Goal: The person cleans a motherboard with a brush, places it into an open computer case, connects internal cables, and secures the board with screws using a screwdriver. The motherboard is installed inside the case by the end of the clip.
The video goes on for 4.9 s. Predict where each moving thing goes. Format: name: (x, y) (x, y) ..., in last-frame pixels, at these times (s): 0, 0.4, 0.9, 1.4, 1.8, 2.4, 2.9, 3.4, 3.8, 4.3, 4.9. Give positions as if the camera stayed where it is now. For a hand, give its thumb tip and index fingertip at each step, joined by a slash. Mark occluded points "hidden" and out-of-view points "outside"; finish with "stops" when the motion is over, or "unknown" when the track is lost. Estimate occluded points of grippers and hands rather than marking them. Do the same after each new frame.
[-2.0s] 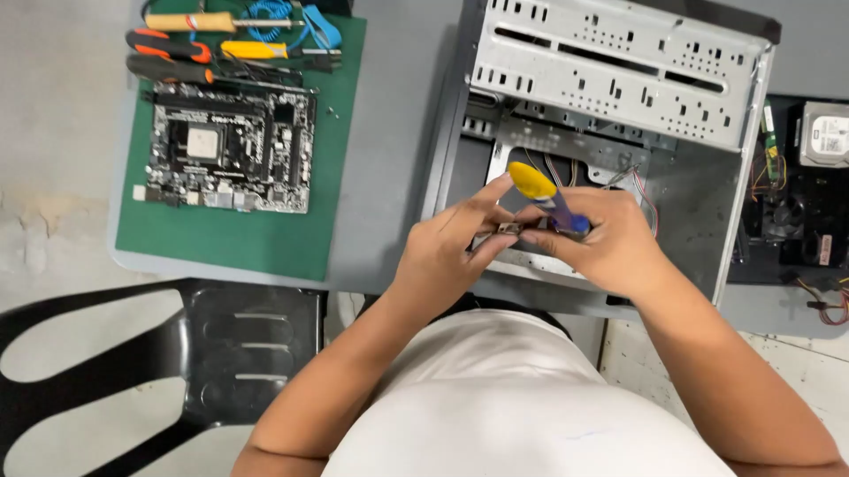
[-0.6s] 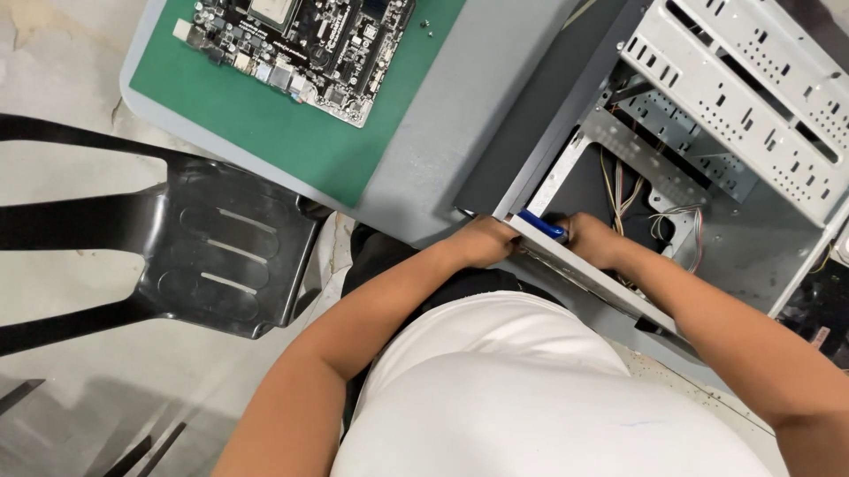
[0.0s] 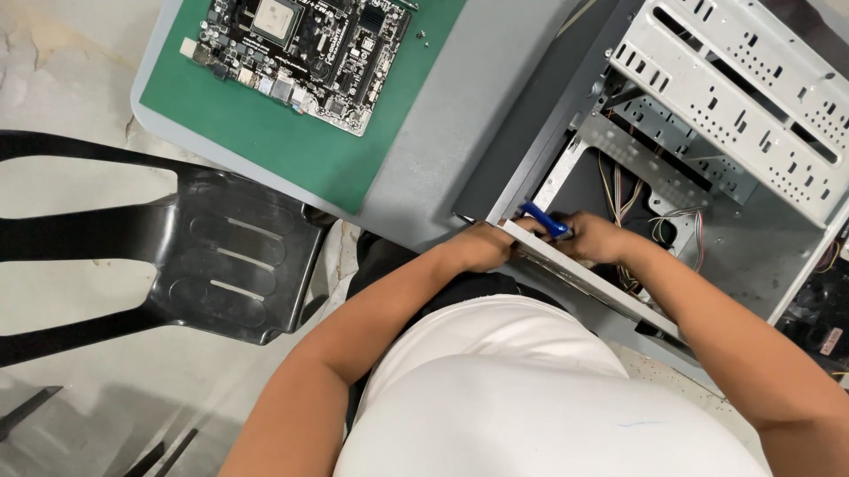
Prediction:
blue and yellow paintbrush: (547, 223) (545, 224) (591, 209) (261, 125) (241, 58) (236, 79) (215, 87) (107, 30) outside outside outside
black motherboard: (305, 46) (305, 46) (305, 46) (305, 46) (298, 22) (302, 50) (283, 88) (291, 107) (248, 82) (285, 90) (271, 34)
left hand: (515, 253)/(539, 233) (525, 250)/(539, 231) (444, 257)/(456, 238) (272, 169)/(277, 149) (184, 103)/(198, 108) (203, 75)/(213, 85) (155, 35)/(157, 18) (76, 55)/(129, 37) (14, 28)/(58, 4) (51, 12)/outside outside
right hand: (555, 251)/(560, 255) (560, 257)/(562, 256) (603, 237)/(613, 242) (280, 173)/(288, 161) (274, 101)/(281, 74) (268, 115)/(279, 92) (228, 125)/(255, 105) (45, 74)/(28, 65) outside outside (217, 22)/outside

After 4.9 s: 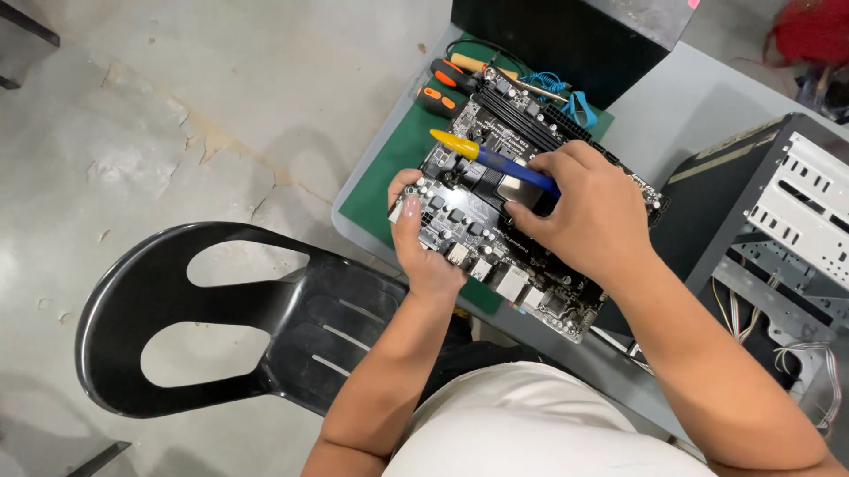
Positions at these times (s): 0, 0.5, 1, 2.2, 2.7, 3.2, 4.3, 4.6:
blue and yellow paintbrush: (501, 163) (509, 161) (747, 110) (798, 220) (688, 337) (728, 303) (785, 168) outside
black motherboard: (524, 205) (539, 205) (562, 215) (537, 194) (557, 179) (541, 178) (617, 234) (589, 220)
left hand: (412, 201)/(424, 181) (433, 198)/(441, 173) (432, 188)/(448, 167) (391, 171)/(403, 157) (415, 151)/(428, 137) (399, 147)/(414, 134) (484, 163)/(500, 147) (451, 161)/(465, 139)
right hand: (512, 205)/(534, 167) (511, 205)/(524, 153) (672, 60)/(605, 62) (707, 177)/(671, 198) (591, 272)/(570, 277) (650, 260)/(624, 266) (688, 195)/(686, 219) (734, 184)/(710, 180)

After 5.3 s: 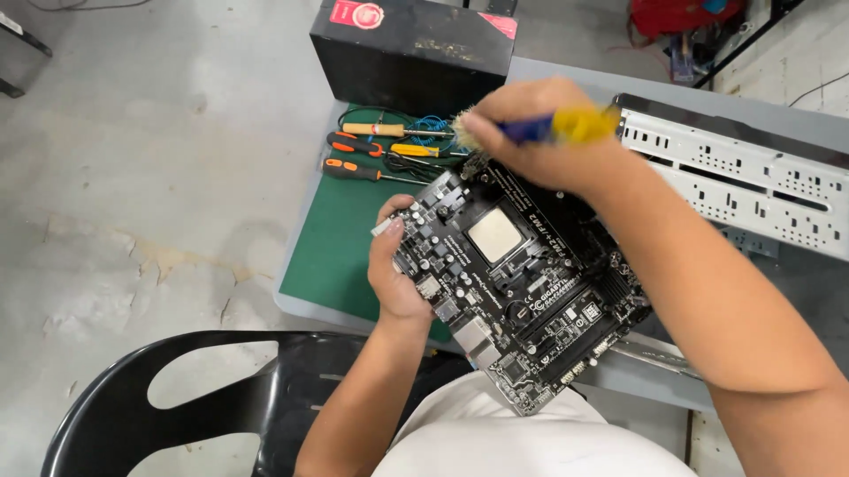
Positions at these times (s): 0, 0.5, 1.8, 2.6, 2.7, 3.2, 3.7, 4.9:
blue and yellow paintbrush: (533, 129) (578, 207) (766, 230) outside outside outside (833, 341) (711, 324)
black motherboard: (523, 276) (443, 246) (505, 227) (743, 248) (751, 260) (750, 293) (796, 317) (686, 285)
left hand: (401, 226)/(410, 204) (312, 234)/(323, 209) (381, 196)/(391, 172) (642, 205)/(648, 182) (647, 215)/(651, 195) (681, 260)/(658, 245) (681, 273)/(669, 261) (577, 323)/(580, 303)
right hand: (465, 122)/(484, 138) (504, 211)/(509, 219) (676, 227)/(672, 253) outside outside outside/(839, 238) (838, 359)/(803, 318) (723, 327)/(715, 302)

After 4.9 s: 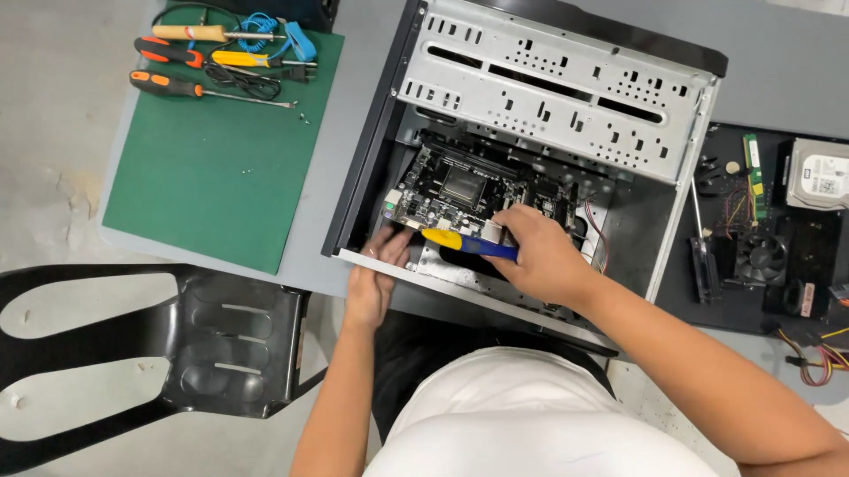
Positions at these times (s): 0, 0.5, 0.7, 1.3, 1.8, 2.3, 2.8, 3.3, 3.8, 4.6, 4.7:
blue and yellow paintbrush: (483, 248) (540, 251) (526, 294) (523, 292) (565, 229) (568, 185) (571, 197) (583, 191) (536, 198) (534, 189) (534, 190)
black motherboard: (480, 205) (456, 199) (454, 208) (467, 196) (490, 208) (491, 212) (492, 217) (505, 234) stops
bundle of thin case cables: (593, 238) (573, 213) (560, 233) (568, 225) (589, 210) (581, 251) (577, 242) (593, 263) (590, 270) stops
left hand: (372, 247)/(390, 227) (375, 215)/(369, 179) (376, 230)/(371, 199) (396, 222)/(387, 169) (418, 233)/(415, 185) (429, 232)/(418, 193) (428, 243)/(419, 202) (439, 253)/(432, 214) (439, 265)/(437, 225) (436, 265)/(436, 232) (436, 265)/(436, 232)
right hand: (490, 251)/(493, 224) (514, 228)/(534, 243) (549, 292)/(531, 292) (564, 278)/(574, 279) (564, 234)/(583, 237) (572, 207)/(602, 209) (577, 224)/(588, 227) (586, 210)/(590, 197) (557, 207)/(556, 192) (551, 199)/(551, 192) (551, 199)/(551, 191)

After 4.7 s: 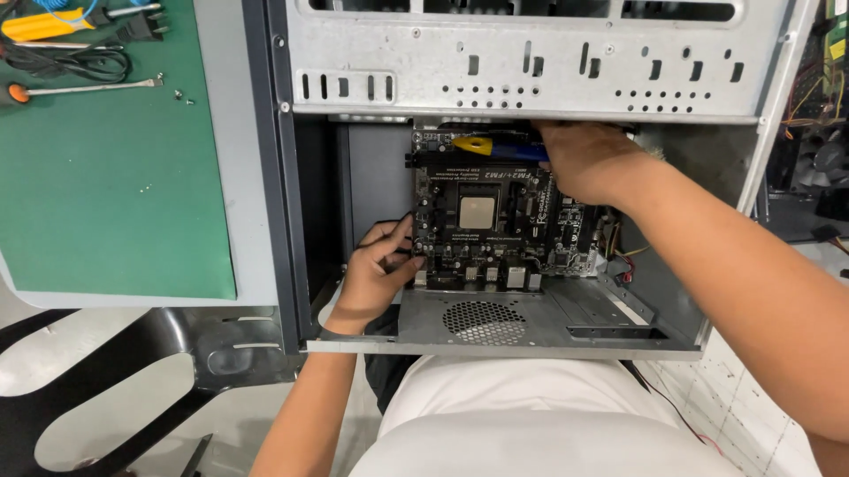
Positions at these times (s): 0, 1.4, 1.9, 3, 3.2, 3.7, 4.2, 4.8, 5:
blue and yellow paintbrush: (528, 150) (597, 321) (642, 421) (680, 416) (667, 416) (657, 416) outside (758, 286) hidden
black motherboard: (504, 212) (519, 238) (559, 263) (511, 212) (510, 212) (503, 208) stops
bundle of thin case cables: (618, 241) (618, 241) (618, 241) (618, 241) (618, 241) (618, 241) (618, 241) (622, 261) (623, 254)
left hand: (419, 262)/(409, 220) (405, 339)/(437, 281) (466, 359)/(473, 356) (425, 176)/(427, 143) (423, 175)/(428, 135) (422, 177)/(421, 127) (494, 179)/(491, 134) (592, 274)/(581, 265) (584, 262)/(571, 261)
right hand: (553, 164)/(551, 142) (621, 322)/(592, 305) (625, 370)/(622, 353) (650, 393)/(629, 366) (637, 388)/(620, 367) (633, 389)/(614, 367) outside (827, 265)/(782, 265) (641, 320)/(617, 319)

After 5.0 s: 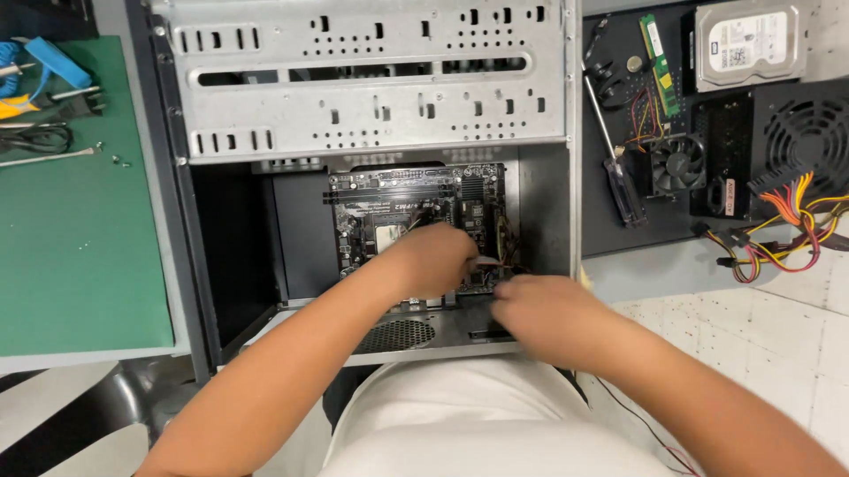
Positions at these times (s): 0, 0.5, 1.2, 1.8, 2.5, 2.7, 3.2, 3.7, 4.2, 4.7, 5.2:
bundle of thin case cables: (494, 258) (459, 243) (446, 268) (443, 285) (447, 296) (445, 298) (429, 259) (477, 223) (428, 175) stops
left hand: (466, 269)/(461, 271) (444, 217)/(424, 237) (428, 263)/(418, 271) (417, 323)/(400, 331) (412, 327)/(395, 331) (415, 325)/(399, 331) (396, 264)/(384, 273) (451, 215)/(464, 160) (344, 240)/(315, 198) (331, 240)/(321, 229) (326, 241)/(326, 232)
right hand: (526, 317)/(510, 319) (525, 302)/(503, 298) (511, 286)/(507, 294) (523, 262)/(506, 252) (511, 242)/(521, 253) (503, 242)/(514, 253) (524, 226)/(524, 227) (512, 282)/(514, 276) (482, 227)/(487, 178) (491, 209)/(475, 171) (463, 203)/(462, 165)

